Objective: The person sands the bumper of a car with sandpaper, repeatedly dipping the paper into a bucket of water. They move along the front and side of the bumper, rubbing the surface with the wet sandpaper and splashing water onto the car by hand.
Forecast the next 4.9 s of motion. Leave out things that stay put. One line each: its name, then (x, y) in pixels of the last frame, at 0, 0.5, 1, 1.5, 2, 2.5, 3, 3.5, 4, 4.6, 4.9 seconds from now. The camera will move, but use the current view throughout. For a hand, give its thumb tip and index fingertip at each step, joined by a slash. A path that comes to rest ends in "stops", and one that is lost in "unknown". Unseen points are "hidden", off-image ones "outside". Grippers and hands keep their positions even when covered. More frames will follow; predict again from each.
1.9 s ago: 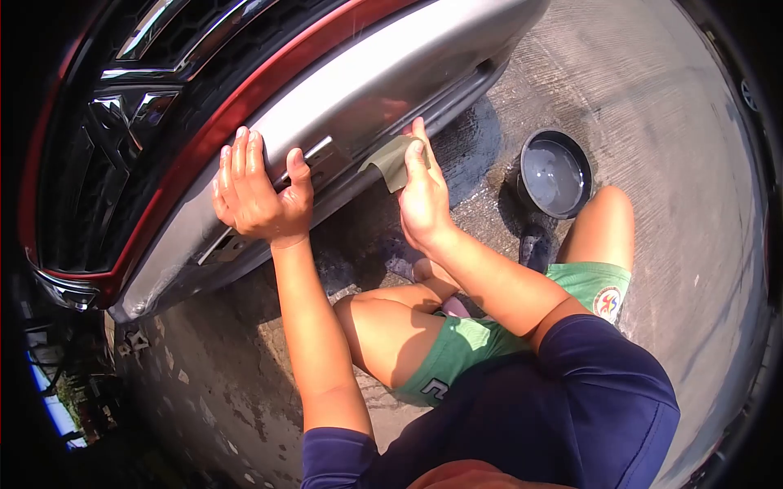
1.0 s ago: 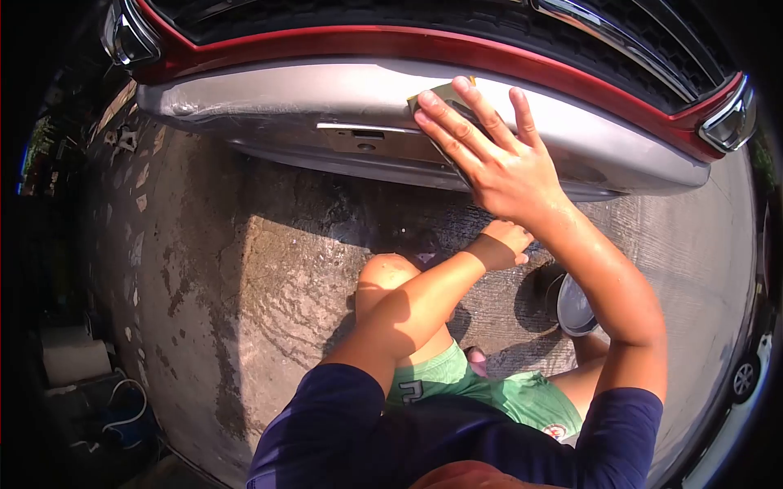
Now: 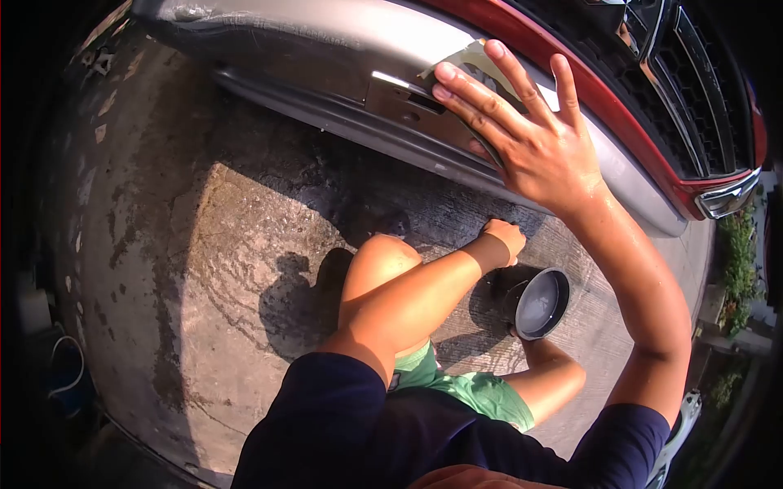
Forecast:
olive-grey sandpaper: (471, 76) (451, 62) (424, 56) (434, 54) (467, 57) (592, 149) (616, 179) (570, 135) (408, 42) (493, 73) (482, 67)
left hand: (511, 265)/(509, 247) (521, 264)/(518, 249) (514, 252)/(521, 228) (517, 254)/(530, 226) (505, 250)/(508, 227) (508, 260)/(512, 236) (513, 264)/(514, 241) (503, 258)/(502, 235) (504, 252)/(505, 234) stops
right hand: (481, 140)/(437, 91) (462, 130)/(429, 62) (426, 127)/(403, 57) (413, 98)/(427, 30) (445, 122)/(460, 56) (576, 174)/(593, 119) (603, 209)/(622, 162) (564, 182)/(573, 124) (426, 108)/(403, 40) (519, 129)/(499, 65) (492, 125)/(481, 57)

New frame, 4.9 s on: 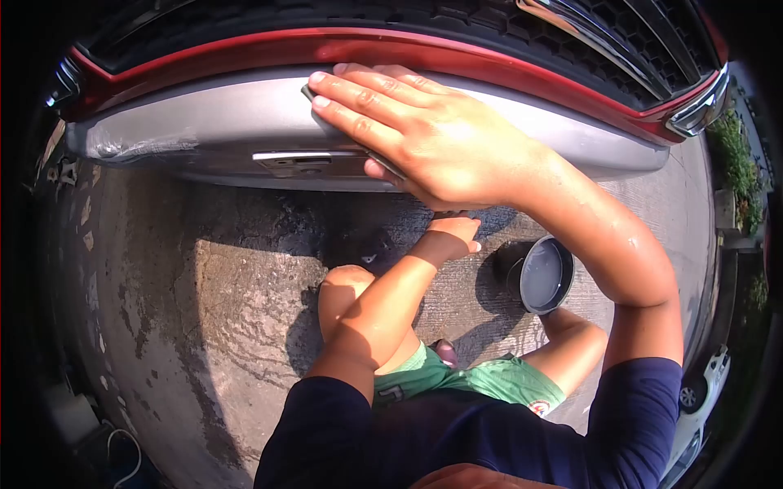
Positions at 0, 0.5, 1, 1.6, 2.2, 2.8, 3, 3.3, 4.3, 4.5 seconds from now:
olive-grey sandpaper: (333, 108) (632, 171) (626, 169) (531, 274) (643, 214) (527, 286) (556, 254) (664, 186) (650, 194) (622, 221)
left hand: (475, 250)/(476, 221) (443, 178)/(458, 140) (402, 157)/(386, 90) (620, 184)/(656, 167) (617, 180)/(650, 170) (268, 153)/(208, 88) (393, 159)/(395, 96) (579, 196)/(616, 175) (557, 189)/(595, 152) (613, 183)/(646, 164)
right hand: (369, 160)/(326, 100) (616, 181)/(634, 148) (610, 180)/(632, 150) (538, 278)/(538, 272) (653, 216)/(651, 193) (535, 280)/(534, 274) (557, 258)/(559, 244) (668, 194)/(671, 161) (657, 200)/(656, 168) (638, 220)/(630, 200)

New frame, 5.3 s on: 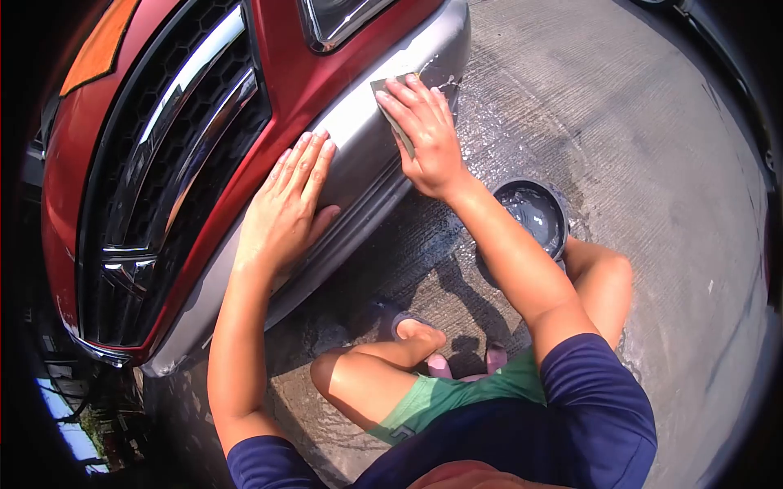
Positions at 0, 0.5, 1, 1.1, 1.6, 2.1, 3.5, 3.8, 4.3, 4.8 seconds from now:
olive-grey sandpaper: (395, 104) (387, 90) (357, 128) (341, 165) (455, 82) (520, 220) (530, 174) (520, 137) (503, 117) (487, 137)
black plastic bucket: (526, 222) (526, 222) (526, 222) (526, 222) (526, 222) (526, 222) (517, 215) (509, 177) (501, 148) (501, 148)
small pink stool: (471, 369) (471, 369) (471, 369) (471, 369) (471, 369) (477, 354) (537, 289) (537, 289) (537, 289) (549, 266)
left hand: (329, 212)/(328, 142) (340, 212)/(327, 129) (334, 205)/(324, 143) (310, 221)/(296, 164) (372, 284)/(355, 251) (489, 383)/(497, 383) (494, 236)/(492, 250) (481, 194)/(480, 205) (505, 196)/(504, 210) (561, 270)/(562, 270)
right hand: (400, 128)/(383, 95) (387, 121)/(372, 87) (341, 178)/(339, 127) (333, 200)/(335, 151) (451, 74)/(465, 60) (525, 218)/(526, 216) (533, 165)/(529, 167) (522, 135)/(518, 136) (505, 130)/(497, 107) (484, 131)/(483, 133)

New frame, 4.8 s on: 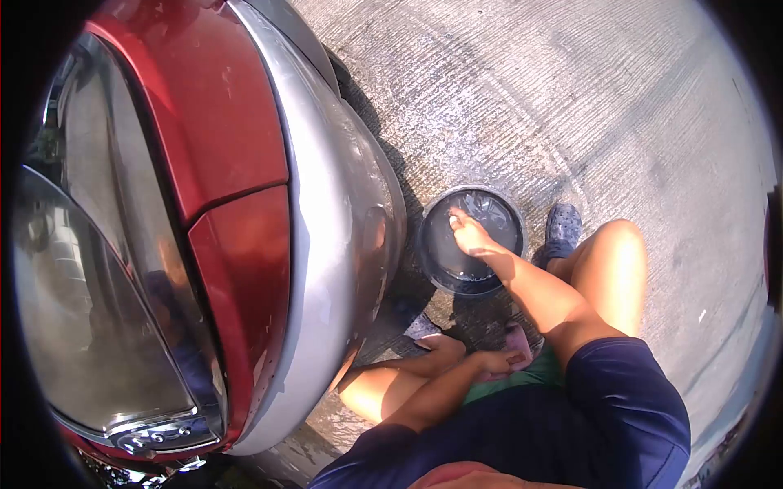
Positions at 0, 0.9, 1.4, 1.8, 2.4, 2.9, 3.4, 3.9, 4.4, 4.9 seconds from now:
olive-grey sandpaper: (455, 220) (336, 187) (342, 225) (319, 157) (297, 76) (286, 31) (290, 39) (293, 48) (275, 39) (313, 45)
small pink stool: (516, 348) (537, 317) stops
left hand: (519, 373)/(526, 359) (486, 355)/(467, 340) (373, 355)/(350, 342) (386, 341)/(355, 289) (378, 334)/(354, 280) (398, 320)/(372, 257) (400, 314)/(369, 256) (399, 317)/(366, 258) (403, 325)/(368, 265) (403, 321)/(367, 265)
right hand: (450, 219)/(451, 207) (361, 219)/(304, 179) (367, 281)/(303, 269) (268, 48)/(262, 15) (280, 84)/(284, 34) (273, 28)/(266, 10) (274, 42)/(269, 17) (279, 52)/(268, 21) (256, 35)/(251, 11) (315, 52)/(289, 27)

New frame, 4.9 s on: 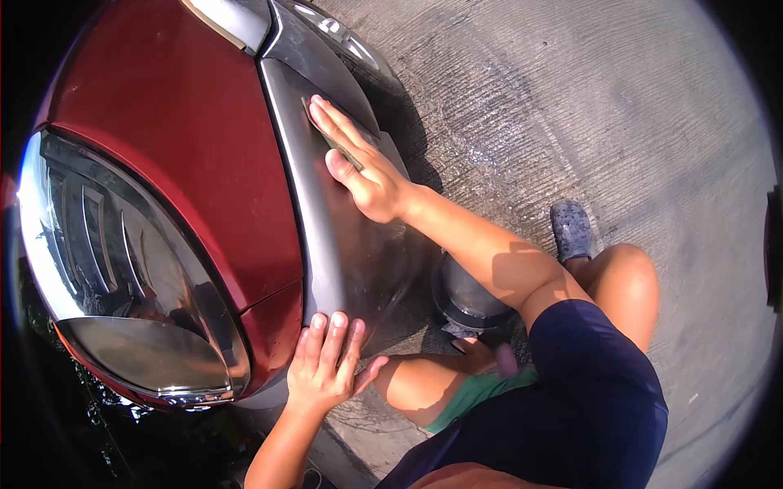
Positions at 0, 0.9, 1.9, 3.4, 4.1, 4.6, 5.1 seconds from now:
olive-grey sandpaper: (333, 138) (379, 160) (370, 143) (402, 160) (388, 166) (460, 251) (470, 256)
right hand: (330, 155)/(314, 107) (381, 165)/(371, 138) (375, 165)/(361, 130) (400, 166)/(401, 143) (397, 184)/(388, 155) (476, 245)/(459, 240) (479, 255)/(469, 241)

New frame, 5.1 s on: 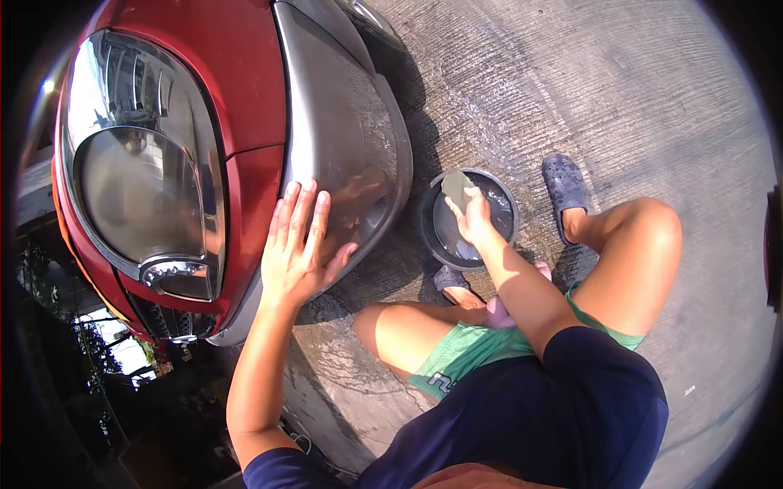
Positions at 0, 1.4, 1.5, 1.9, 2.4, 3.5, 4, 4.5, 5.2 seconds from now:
olive-grey sandpaper: (458, 189) (318, 104) (315, 95) (291, 35) (331, 169) (340, 73) (368, 131) (361, 68) (387, 111)
left hand: (349, 244)/(324, 191) (351, 302)/(273, 216) (350, 297)/(275, 212) (352, 294)/(281, 211) (354, 294)/(290, 209) (362, 288)/(313, 205) (360, 284)/(310, 203) (357, 283)/(305, 208) (355, 284)/(299, 210)
right hand: (466, 188)/(458, 177) (333, 110)/(294, 102) (328, 110)/(289, 96) (297, 55)/(280, 26) (339, 220)/(327, 166) (347, 84)/(340, 57) (368, 153)/(366, 112) (364, 82)/(364, 62) (393, 114)/(390, 96)

